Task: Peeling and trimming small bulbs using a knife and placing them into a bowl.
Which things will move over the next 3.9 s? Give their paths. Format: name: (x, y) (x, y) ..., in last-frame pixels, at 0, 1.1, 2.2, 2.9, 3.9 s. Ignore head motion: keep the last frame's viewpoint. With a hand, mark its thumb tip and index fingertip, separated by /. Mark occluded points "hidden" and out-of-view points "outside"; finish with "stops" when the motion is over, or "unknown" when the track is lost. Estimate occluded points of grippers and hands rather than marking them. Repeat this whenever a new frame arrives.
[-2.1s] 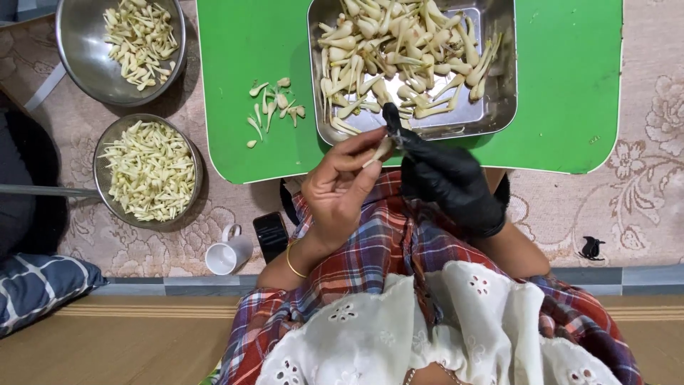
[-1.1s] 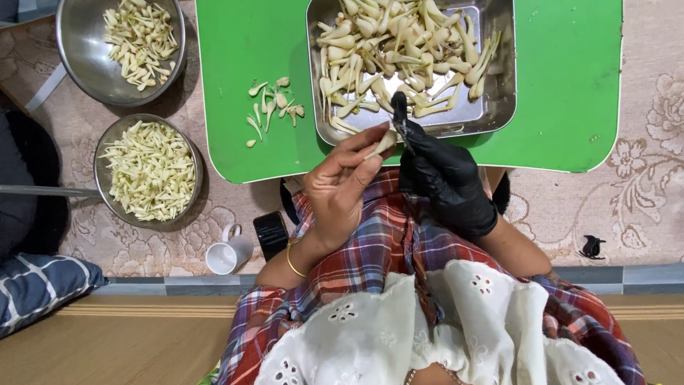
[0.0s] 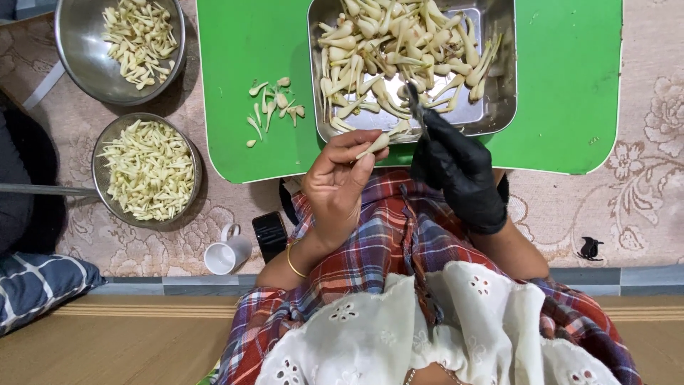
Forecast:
small paring knife: (419, 113) (390, 147) (380, 168) (382, 164) (385, 156)
small pale bulb with stem: (376, 144) (375, 152) (383, 149) (384, 143) (389, 140)
left hand: (372, 159)/(371, 147) (370, 169)/(352, 143) (369, 170)/(378, 167) (364, 168)/(378, 171) (372, 163)/(387, 153)
right hand: (428, 148)/(417, 120) (403, 178)/(392, 150) (399, 186)/(396, 150) (397, 181)/(398, 150) (395, 175)/(395, 136)

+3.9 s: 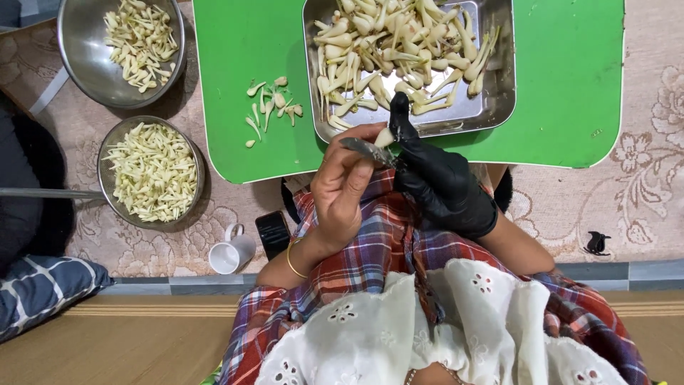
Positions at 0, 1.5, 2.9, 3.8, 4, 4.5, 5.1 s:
small paring knife: (378, 155) (390, 173) (425, 129) (447, 112) (388, 145) (406, 136) (374, 149)
small pale bulb with stem: (383, 139) (387, 162) (389, 159) (370, 137) (374, 148) (379, 154) (378, 162)
left hand: (365, 162)/(381, 152) (386, 177)/(373, 152) (388, 170)/(382, 141) (370, 149)/(357, 132) (381, 159)/(362, 145) (386, 161)/(370, 159) (381, 162)/(370, 160)
right hand: (389, 175)/(388, 135) (408, 185)/(392, 159) (432, 161)/(423, 128) (438, 158)/(447, 104) (407, 176)/(399, 147) (418, 167)/(410, 149) (415, 176)/(386, 144)

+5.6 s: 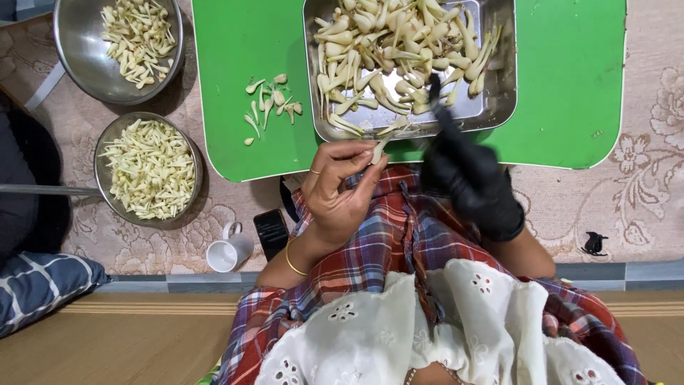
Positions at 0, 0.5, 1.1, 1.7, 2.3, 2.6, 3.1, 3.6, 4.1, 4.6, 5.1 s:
small paring knife: (439, 110) (374, 146) (377, 159) (380, 149) (383, 152) (375, 145) (420, 158) (414, 143) (391, 165) (430, 111) (429, 140)
left hand: (387, 158)/(371, 157) (379, 161)/(370, 159) (376, 159)/(371, 162) (379, 159)/(380, 161) (384, 160)/(377, 162) (384, 167)/(385, 167) (379, 163)/(365, 151) (384, 160)/(378, 156) (384, 169)/(349, 134) (385, 166)/(340, 119) (389, 173)/(385, 157)
right hand: (437, 162)/(437, 116) (414, 176)/(390, 149) (386, 184)/(375, 145) (399, 176)/(386, 146) (401, 183)/(395, 146) (388, 177)/(382, 147) (413, 158)/(406, 124) (433, 174)/(421, 150) (427, 192)/(407, 164) (452, 161)/(433, 125) (437, 174)/(430, 156)

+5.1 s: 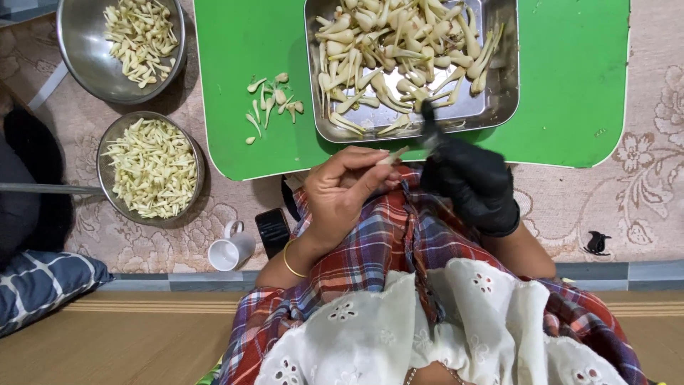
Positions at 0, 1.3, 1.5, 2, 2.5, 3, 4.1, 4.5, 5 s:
small paring knife: (430, 139) (396, 169) (399, 152) (404, 155) (397, 167) (410, 154) (445, 157) (380, 174) (392, 171)
left hand: (389, 172)/(385, 156) (374, 162)/(379, 137) (378, 161)/(386, 149) (383, 164)/(390, 155) (383, 165)/(384, 146) (388, 166)/(398, 153) (389, 172)/(394, 156) (380, 164)/(383, 147) (390, 172)/(391, 155)
right hand: (437, 173)/(431, 154) (407, 184)/(412, 148) (413, 174)/(402, 142) (409, 176)/(400, 149) (410, 183)/(401, 148) (415, 177)/(408, 149) (425, 190)/(419, 160) (407, 200)/(392, 172) (416, 195)/(406, 162)

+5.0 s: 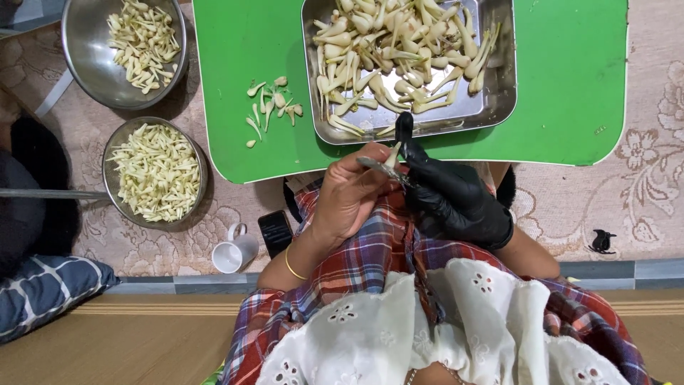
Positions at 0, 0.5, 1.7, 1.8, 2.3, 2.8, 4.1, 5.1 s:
small paring knife: (389, 171) (411, 158) (386, 174) (387, 171) (393, 175) (387, 168) (400, 177) (448, 156)
small pale bulb with stem: (391, 159) (391, 163) (390, 161) (388, 164) (390, 165) (393, 158) (385, 180) (386, 166)
left hand: (387, 172)/(389, 156) (390, 178)/(388, 156) (391, 170)/(390, 157) (391, 170)/(391, 162) (393, 169)/(399, 168) (389, 168)/(383, 157) (374, 173)/(399, 162) (371, 166)/(395, 156)
right hand: (413, 194)/(403, 162) (426, 185)/(418, 154) (415, 200)/(410, 168) (411, 196)/(397, 163) (424, 192)/(407, 163) (444, 183)/(435, 152) (414, 195)/(405, 167) (465, 179)/(452, 164)

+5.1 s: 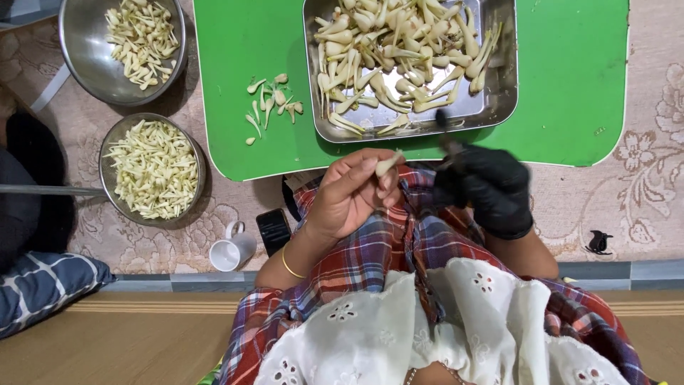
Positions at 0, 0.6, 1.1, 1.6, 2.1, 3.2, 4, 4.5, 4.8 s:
small paring knife: (449, 155) (416, 173) (385, 165) (399, 176) (394, 176) (398, 166) (411, 167) (421, 131) (405, 168)
small pale bulb with stem: (387, 165) (387, 154) (379, 153) (387, 164) (395, 165) (373, 159) (396, 170) (386, 165) (387, 165)
left hand: (372, 164)/(396, 154) (387, 170)/(386, 143) (384, 171)/(385, 136) (388, 174)/(385, 150) (388, 176)/(390, 149) (371, 172)/(362, 144) (396, 183)/(396, 151) (389, 179)/(378, 157) (391, 180)/(377, 159)
right hand: (466, 178)/(453, 163) (421, 194)/(430, 138) (410, 190)/(398, 165) (417, 195)/(411, 156) (420, 193)/(406, 163) (419, 189)/(407, 165) (432, 195)/(414, 168) (435, 169)/(425, 148) (439, 179)/(434, 151)

